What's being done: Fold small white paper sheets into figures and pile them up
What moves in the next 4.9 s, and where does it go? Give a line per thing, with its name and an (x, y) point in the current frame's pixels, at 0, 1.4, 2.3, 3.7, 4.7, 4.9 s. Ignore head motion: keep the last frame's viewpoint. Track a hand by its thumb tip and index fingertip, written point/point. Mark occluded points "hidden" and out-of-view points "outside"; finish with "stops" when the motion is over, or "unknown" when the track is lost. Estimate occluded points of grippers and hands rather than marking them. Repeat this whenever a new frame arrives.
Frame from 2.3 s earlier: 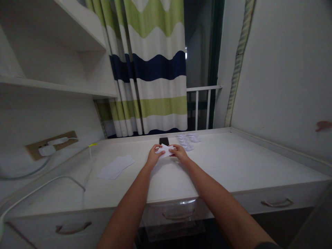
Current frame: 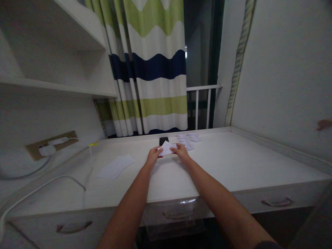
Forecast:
left hand: (164, 148)/(163, 147) (165, 151)/(164, 146) (164, 150)/(163, 146) (165, 150)/(165, 150) (167, 153)/(167, 154) (167, 154)/(167, 155)

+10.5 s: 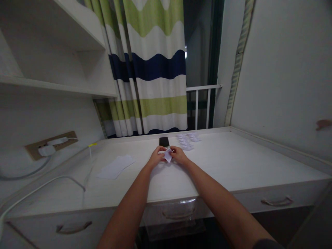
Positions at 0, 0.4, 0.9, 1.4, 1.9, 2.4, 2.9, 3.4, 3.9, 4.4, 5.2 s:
left hand: (165, 156)/(165, 150) (164, 154)/(164, 149) (164, 152)/(164, 148) (163, 150)/(165, 149) (166, 153)/(163, 150) (169, 157)/(164, 151) (170, 156)/(168, 158) (170, 156)/(168, 160) (169, 155)/(168, 159) (166, 150)/(166, 154) (167, 152)/(166, 151)

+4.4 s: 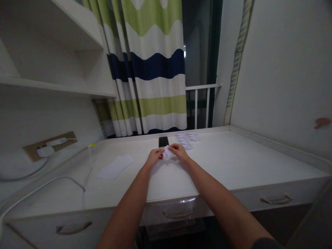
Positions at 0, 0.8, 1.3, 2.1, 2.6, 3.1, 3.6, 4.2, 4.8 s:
right hand: (168, 148)/(169, 150) (169, 147)/(170, 150) (167, 151)/(170, 152) (169, 155)/(169, 151) (168, 156)/(168, 150) (168, 155)/(168, 150) (167, 156)/(167, 151) stops

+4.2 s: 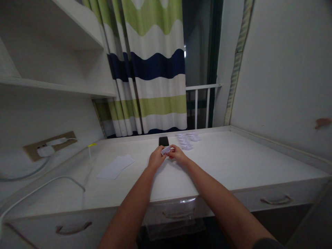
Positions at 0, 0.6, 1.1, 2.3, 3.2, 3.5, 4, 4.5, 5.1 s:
small white folded paper: (166, 150) (165, 150) (166, 152) (165, 154) (165, 156) stops
left hand: (166, 154)/(166, 151) (166, 154)/(166, 152) (164, 153)/(165, 151) (164, 151)/(161, 145) (165, 152)/(163, 145) (167, 152)/(164, 146) (167, 151)/(164, 149) stops

